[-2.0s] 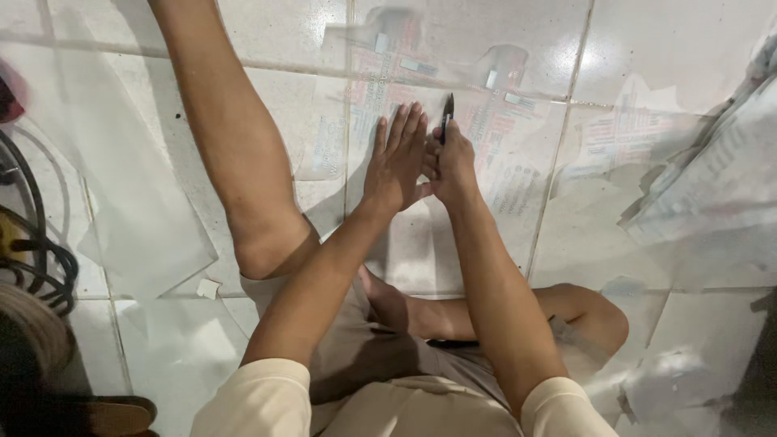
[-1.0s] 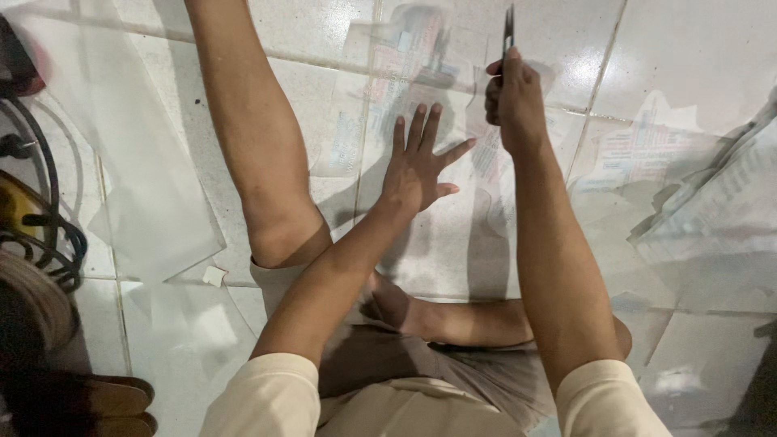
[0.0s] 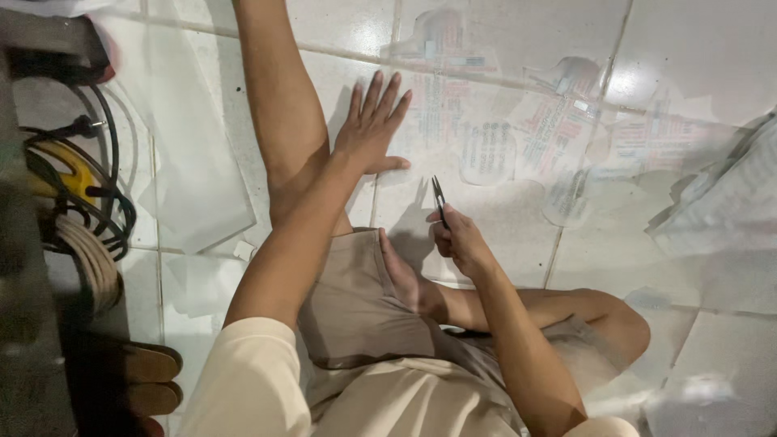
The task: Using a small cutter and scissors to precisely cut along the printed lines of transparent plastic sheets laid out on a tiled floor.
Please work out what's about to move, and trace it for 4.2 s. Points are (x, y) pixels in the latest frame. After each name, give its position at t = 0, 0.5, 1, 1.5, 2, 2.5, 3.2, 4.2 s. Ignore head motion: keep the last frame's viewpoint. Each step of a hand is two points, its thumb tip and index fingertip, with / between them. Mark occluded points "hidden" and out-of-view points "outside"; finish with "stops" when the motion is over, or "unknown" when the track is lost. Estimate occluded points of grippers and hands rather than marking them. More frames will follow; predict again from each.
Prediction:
blue-handled thread snips: (441, 203) (421, 179) (419, 160) (421, 141) (418, 126) (413, 125) (464, 193) (443, 168)
cross-shaped printed plastic cutout: (433, 80) (434, 82) (439, 77) (437, 75) (436, 79) (435, 75) (422, 89) (408, 72)
small plastic tab with printed text: (487, 152) (482, 152) (481, 150) (486, 149) (471, 165) (466, 163) (482, 144) (472, 144)
left hand: (408, 166)/(410, 91) (410, 171)/(414, 100) (407, 172)/(414, 97) (408, 175)/(412, 94) (401, 176)/(410, 83) (396, 177)/(408, 79) (416, 156)/(414, 111) (435, 149)/(440, 101)
right hand: (445, 203)/(431, 220) (425, 181)/(421, 204) (424, 161)/(413, 182) (429, 144)/(429, 168) (430, 125)/(436, 147) (419, 129)/(432, 139) (464, 206)/(467, 205) (450, 172)/(434, 193)

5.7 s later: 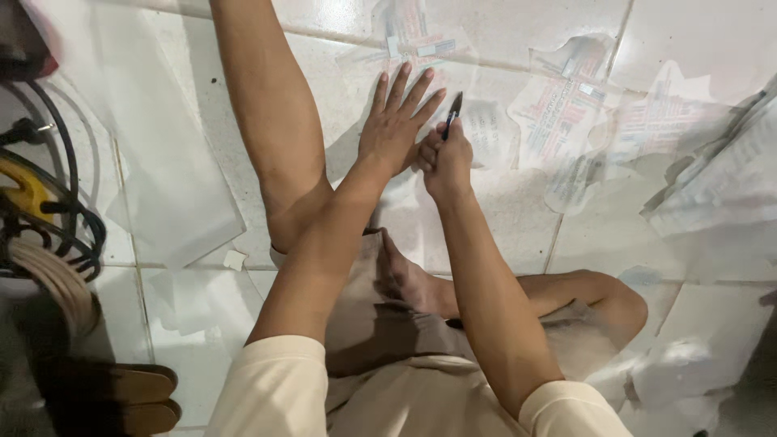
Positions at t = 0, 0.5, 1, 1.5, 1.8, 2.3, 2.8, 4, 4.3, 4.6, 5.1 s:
blue-handled thread snips: (453, 115) (501, 95) (493, 88) (715, 357) outside (629, 425) (640, 379) (538, 197) (537, 215) (520, 218) (524, 198)
cross-shaped printed plastic cutout: (407, 58) (413, 59) (403, 76) (427, 115) (416, 114) (441, 151) (433, 137) stops
cross-shaped printed plastic cutout: (565, 100) (565, 100) (565, 100) (565, 100) (565, 100) (565, 100) (565, 100) (530, 101) (500, 100) stops
small plastic tab with printed text: (486, 131) (481, 135) (477, 139) (654, 318) outside (632, 411) (607, 358) hidden hidden hidden hidden
small plastic tab with printed text: (571, 185) (571, 185) (571, 185) (571, 185) (571, 185) (571, 185) (571, 185) (560, 178) (550, 180) stops
left hand: (431, 130)/(444, 91) (448, 135)/(447, 79) (397, 170)/(388, 150) (447, 179)/(440, 175) (446, 177)/(438, 179) (510, 243)/(506, 236) (607, 362)/(608, 334) (527, 152)/(547, 123) (519, 170)/(533, 133) stops
right hand: (458, 119)/(440, 130) (505, 111)/(486, 103) (485, 116)/(498, 97) (701, 344)/(700, 345) outside (627, 414)/(623, 410) (621, 367)/(635, 358) (546, 205)/(558, 177) (534, 221)/(523, 219) (532, 217)/(504, 219) (530, 201)/(508, 213)

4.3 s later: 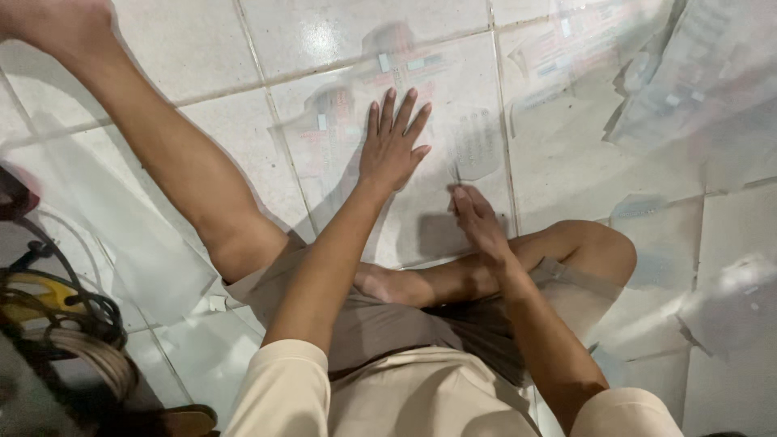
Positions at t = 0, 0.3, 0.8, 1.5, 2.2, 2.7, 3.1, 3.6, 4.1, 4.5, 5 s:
blue-handled thread snips: (459, 185) (448, 192) (441, 172) (435, 146) (448, 111) (537, 81) (511, 126) (748, 407) (686, 315) (497, 135) (538, 187)
cross-shaped printed plastic cutout: (401, 85) (396, 89) (397, 87) (398, 85) (396, 83) (391, 88) (390, 91) (379, 89) stops
jagged printed plastic cutout: (571, 42) (571, 42) (571, 42) (571, 42) (571, 42) (571, 42) (571, 42) (571, 42) (571, 42) (571, 42) (516, 63)
small plastic tab with printed text: (475, 143) (472, 141) (472, 141) (472, 134) (482, 134) (478, 114) (483, 134) (688, 389) hidden hidden hidden
left hand: (430, 146)/(429, 106) (426, 146)/(424, 111) (429, 151)/(425, 109) (428, 151)/(427, 111) (425, 152)/(428, 110) (415, 156)/(417, 113) (422, 170)/(415, 131) (421, 210)/(411, 171) (422, 211)/(417, 172) (422, 186)/(413, 150) (493, 132)/(508, 97)
right hand: (454, 192)/(451, 192) (457, 188)/(433, 198) (447, 174)/(431, 191) (443, 149)/(425, 170) (455, 111)/(435, 120) (512, 80)/(533, 102) (500, 131)/(510, 136) (723, 397)/(720, 399) (691, 306)/(685, 301) (503, 151)/(515, 121) (544, 180)/(521, 202)

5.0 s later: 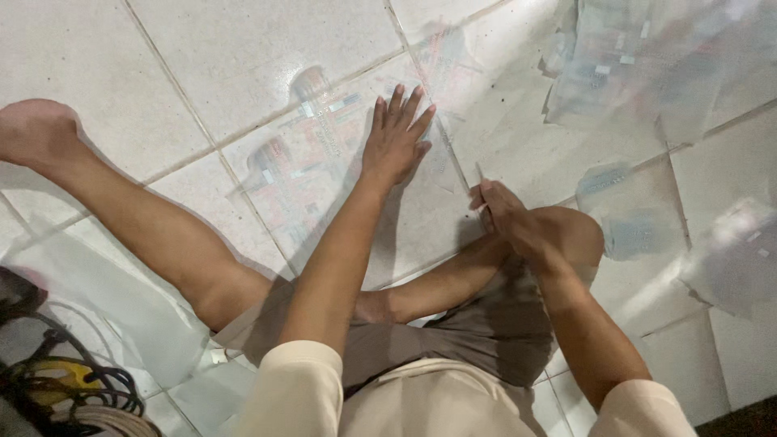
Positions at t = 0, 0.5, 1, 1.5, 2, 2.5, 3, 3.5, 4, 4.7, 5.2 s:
blue-handled thread snips: (483, 185) (475, 169) (464, 160) (455, 156) (445, 154) (439, 149) (420, 157) (453, 150) (443, 193) (654, 186) (551, 183)
jagged printed plastic cutout: (435, 75) (429, 91) (438, 86) (444, 86) (445, 92) (457, 99) (456, 103) (452, 95) (447, 114) stops
narrow plastic tab with blue text: hidden hidden hidden hidden hidden hidden hidden hidden (415, 183) (613, 183) (605, 174)
left hand: (429, 143)/(434, 108) (445, 162)/(447, 113) (439, 168)/(450, 115) (435, 169)/(452, 114) (426, 175)/(450, 122) (412, 180)/(456, 116) (406, 179)/(453, 121) (402, 183)/(456, 104) (379, 158)/(372, 145) (423, 200)/(413, 160) (397, 133)/(389, 104)
right hand: (486, 177)/(473, 202) (483, 167)/(479, 187) (471, 158)/(470, 180) (461, 157)/(468, 176) (451, 151)/(460, 174) (443, 146)/(463, 158) (425, 155)/(437, 167) (444, 157)/(462, 163) (432, 201)/(437, 200) (636, 199)/(644, 193) (541, 189)/(532, 196)

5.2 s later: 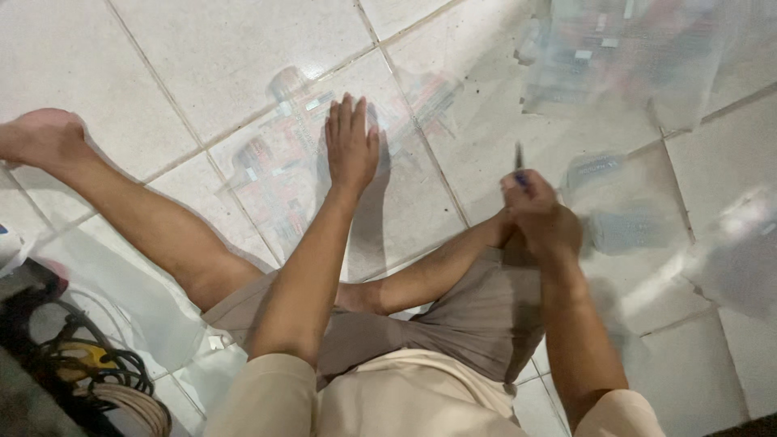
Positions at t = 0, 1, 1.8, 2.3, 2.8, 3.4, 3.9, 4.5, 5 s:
blue-handled thread snips: (521, 172) (585, 165) outside (352, 149) (334, 197) (370, 194) (548, 264) outside (719, 272)
cross-shaped printed plastic cutout: (270, 185) (270, 185) (278, 189) (295, 179) (286, 180) (316, 197) (463, 222) outside outside
cross-shaped printed plastic cutout: (306, 124) (306, 124) (306, 124) (319, 113) (289, 169) (318, 191) (473, 221) outside outside
jagged printed plastic cutout: (410, 107) (505, 153) (774, 237) hidden hidden hidden hidden hidden hidden
left hand: (371, 127)/(361, 99) (353, 269)/(354, 250) (296, 252)/(288, 234) (255, 197)/(224, 189) (199, 178)/(224, 181) (248, 220)/(252, 213) (377, 235)/(379, 229) (368, 261)/(366, 262) (380, 263)/(377, 252)
right hand: (508, 178)/(505, 186) (576, 158)/(580, 161) outside (335, 160)/(347, 162) (314, 208)/(323, 199) (345, 205)/(362, 187) (518, 261)/(525, 260) outside (723, 268)/(737, 261)

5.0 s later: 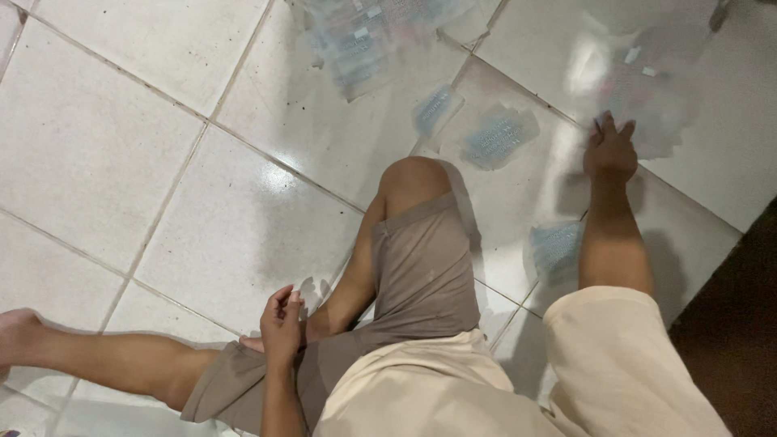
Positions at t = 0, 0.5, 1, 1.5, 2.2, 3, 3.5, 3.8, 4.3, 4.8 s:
blue-handled thread snips: (600, 131) (449, 88) (346, 58) outside (244, 55) (295, 271) (311, 245) (301, 236) (281, 227) (277, 221)
large printed transparent plastic sheet: (376, 30) (376, 30) (376, 30) outside outside (148, 204) (143, 222) (142, 216) stops
left hand: (294, 295)/(293, 287) (331, 299)/(322, 289) (312, 305)/(308, 305) (304, 295)/(303, 300) (257, 272)/(268, 279) (219, 243)/(196, 224) (229, 234)/(196, 225) (245, 219)/(220, 201) (252, 220)/(220, 201) (258, 224)/(217, 201)
right hand: (598, 126)/(609, 113) (441, 84)/(444, 80) (352, 62)/(360, 60) outside (262, 43)/(261, 49) (294, 280)/(282, 260) (309, 240)/(307, 249) (303, 229)/(301, 246) (285, 225)/(287, 241) (284, 223)/(285, 240)

